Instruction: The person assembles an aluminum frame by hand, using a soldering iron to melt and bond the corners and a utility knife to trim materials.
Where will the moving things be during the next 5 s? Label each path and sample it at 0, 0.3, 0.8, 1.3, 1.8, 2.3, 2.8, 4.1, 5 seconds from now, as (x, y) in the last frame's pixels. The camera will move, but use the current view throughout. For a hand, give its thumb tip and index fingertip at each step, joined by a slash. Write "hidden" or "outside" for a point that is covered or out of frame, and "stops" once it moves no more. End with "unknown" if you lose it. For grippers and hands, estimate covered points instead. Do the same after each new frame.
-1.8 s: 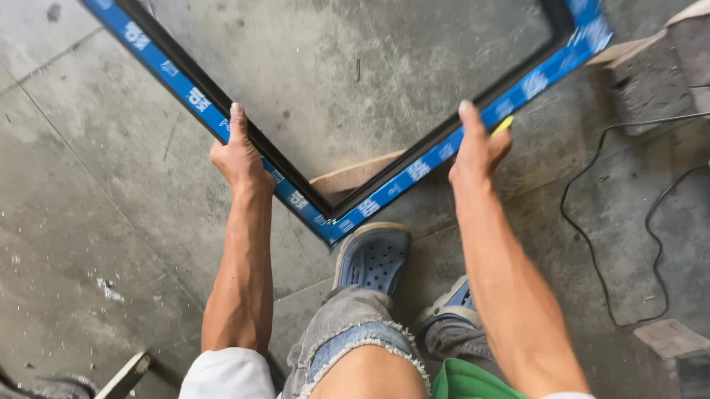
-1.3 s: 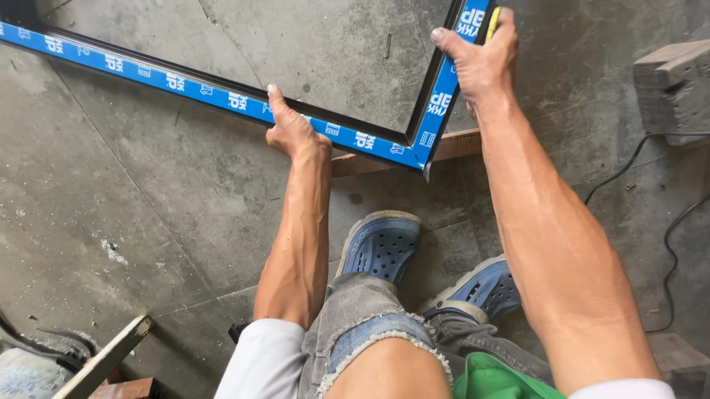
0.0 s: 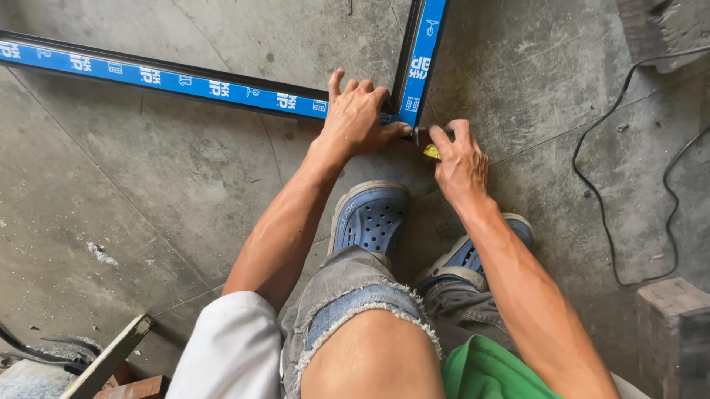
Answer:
black aluminum frame with blue tape: (244, 78) (252, 79) (252, 84) (251, 87) (252, 89) (257, 95) (260, 95) stops
utility knife blade with yellow handle: (430, 150) (437, 138) (437, 148) (446, 144) (447, 132) (451, 174) (489, 167) (419, 150) (414, 150)
left hand: (411, 135)/(381, 111) (409, 142)/(386, 111) (401, 146)/(387, 121) (411, 152)/(394, 127) (407, 155)/(396, 125) (405, 150)/(406, 148) (416, 147)/(404, 149) (414, 153)/(408, 153) (410, 149)/(407, 151)
right hand: (452, 162)/(436, 139) (450, 143)/(442, 125) (417, 148)/(418, 148) (417, 150)/(420, 153) (424, 148)/(428, 149) (445, 168)/(436, 160) (466, 165)/(467, 153) (425, 162)/(425, 160) (418, 167)/(425, 170)

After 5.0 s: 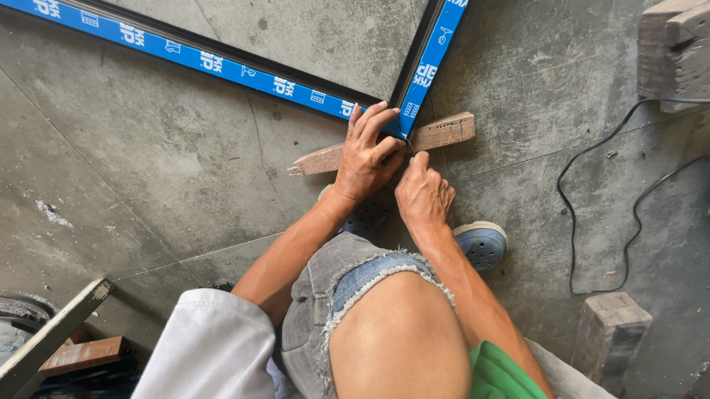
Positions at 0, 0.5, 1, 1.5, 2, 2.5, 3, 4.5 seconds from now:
black aluminum frame with blue tape: (255, 67) (254, 63) (245, 60) (243, 59) (242, 49) (245, 69) (250, 73) (294, 62)
utility knife blade with yellow handle: (412, 151) (410, 151) (412, 159) (433, 131) (449, 159) (450, 152) (439, 141) (444, 162)
left hand: (408, 150)/(405, 152) (405, 150)/(402, 153) (406, 152)/(400, 154) (402, 154)/(400, 155) (377, 138)/(381, 118) (383, 164)/(385, 138) (398, 152)/(389, 125) (190, 90)/(155, 80)
right hand: (413, 169)/(419, 173) (412, 175)/(416, 174) (413, 185)/(416, 187) (414, 141)/(417, 144) (426, 158)/(430, 166) (429, 153)/(427, 157) (416, 150)/(417, 159) (414, 162)/(428, 160)

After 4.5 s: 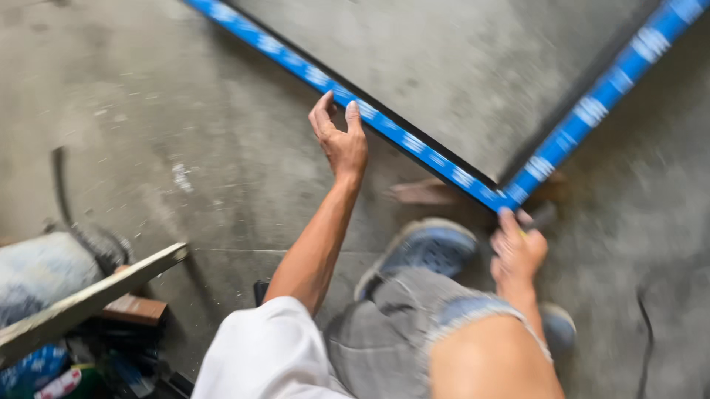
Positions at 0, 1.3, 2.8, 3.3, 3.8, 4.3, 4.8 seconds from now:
black aluminum frame with blue tape: (433, 111) (390, 102) (396, 102) (399, 100) (396, 99) stops
utility knife blade with yellow handle: (532, 224) (548, 214) (508, 232) (466, 231) (463, 228) (467, 224) (496, 209)
left hand: (353, 112)/(331, 99) (430, 162)/(407, 156) (490, 196)/(491, 164) (487, 207)/(492, 166) (488, 208)/(492, 164) (468, 206)/(488, 166) (467, 207)/(491, 166)
right hand: (504, 217)/(515, 220) (530, 203)/(534, 204) (514, 242)/(502, 231) (488, 222)/(477, 222) (485, 217)/(475, 217) (488, 212)/(480, 214) (493, 203)/(490, 210)

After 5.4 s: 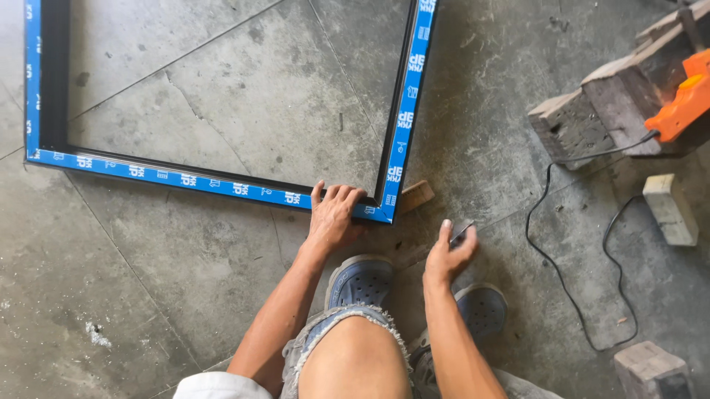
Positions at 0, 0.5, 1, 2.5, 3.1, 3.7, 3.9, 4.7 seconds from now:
black aluminum frame with blue tape: (227, 100) (226, 90) (192, 77) (268, 97) (279, 102) (310, 97) stops
utility knife blade with yellow handle: (459, 235) (485, 232) stops
orange soldering iron: (681, 105) (681, 105) (681, 105) (681, 105) (681, 105) (681, 105) (681, 105) outside
left hand: (363, 239)/(364, 202) (369, 233)/(364, 202) (364, 235)/(363, 202) (287, 217)/(288, 183) (308, 210)/(306, 173) (413, 305)/(398, 303) (394, 252)/(393, 247) (558, 367)/(547, 344)
right hand: (448, 229)/(471, 233) (362, 237)/(385, 221) (378, 257)/(398, 245) (378, 228)/(395, 218) (449, 237)/(480, 235) (686, 175)/(700, 186) outside outside

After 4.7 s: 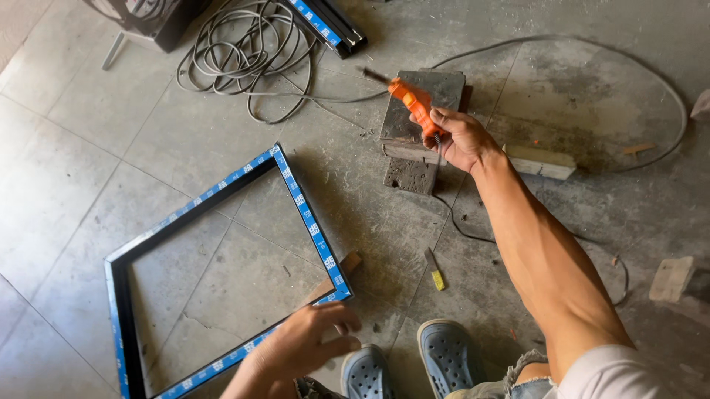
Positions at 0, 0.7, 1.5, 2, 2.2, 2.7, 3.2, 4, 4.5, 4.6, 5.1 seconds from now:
black aluminum frame with blue tape: (216, 283) (216, 283) (204, 331) (230, 327) (235, 339) (236, 340) (256, 333) (256, 333) (247, 339) (245, 337) (241, 335)
orange soldering iron: (417, 105) (397, 221) (400, 317) (421, 262) (404, 318) (409, 338) (441, 263) (448, 274) (408, 332) (407, 332) (399, 330)
left hand: (361, 350)/(358, 339) (369, 318)/(373, 318) (346, 314)/(352, 318) (344, 320)/(352, 323) (348, 319)/(354, 321) (346, 317)/(352, 320) (407, 332)/(378, 294) (428, 337)/(433, 336) (347, 311)/(349, 317) (344, 310)/(344, 313) (340, 309)/(335, 315)
right hand: (432, 120)/(418, 122) (387, 247)/(394, 219) (407, 318)/(409, 309) (428, 270)/(439, 269) (404, 323)/(414, 308) (412, 337)/(419, 323) (445, 263)/(457, 248) (453, 278)/(462, 261) (411, 333)/(415, 320) (409, 332)/(415, 318) (401, 330)/(406, 318)

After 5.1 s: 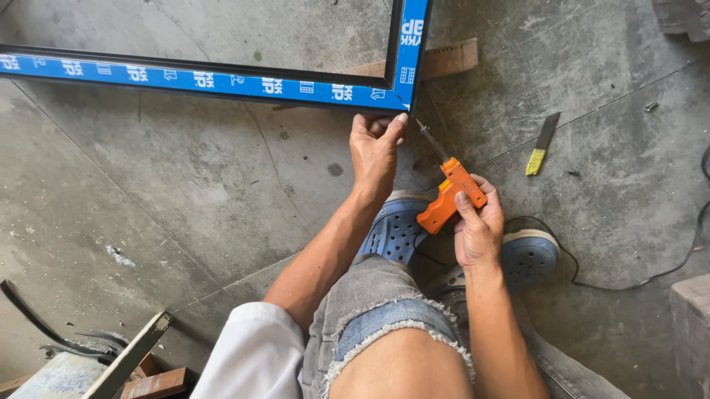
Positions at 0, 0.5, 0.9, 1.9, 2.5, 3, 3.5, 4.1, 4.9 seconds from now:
orange soldering iron: (456, 192) (452, 188) (451, 188) (446, 182) (446, 183) (444, 185) stops
left hand: (405, 122)/(387, 122) (406, 119)/(381, 115) (404, 118)/(378, 112) (403, 122)/(380, 116) (404, 123)/(390, 125) (406, 122)/(384, 119) (405, 124)/(385, 121) (439, 87)/(418, 106) (413, 93)/(414, 94)
right hand: (463, 197)/(474, 184) (460, 194)/(471, 180) (458, 193)/(469, 180) (453, 187)/(464, 173) (452, 187)/(464, 174) (448, 191)/(462, 178) stops

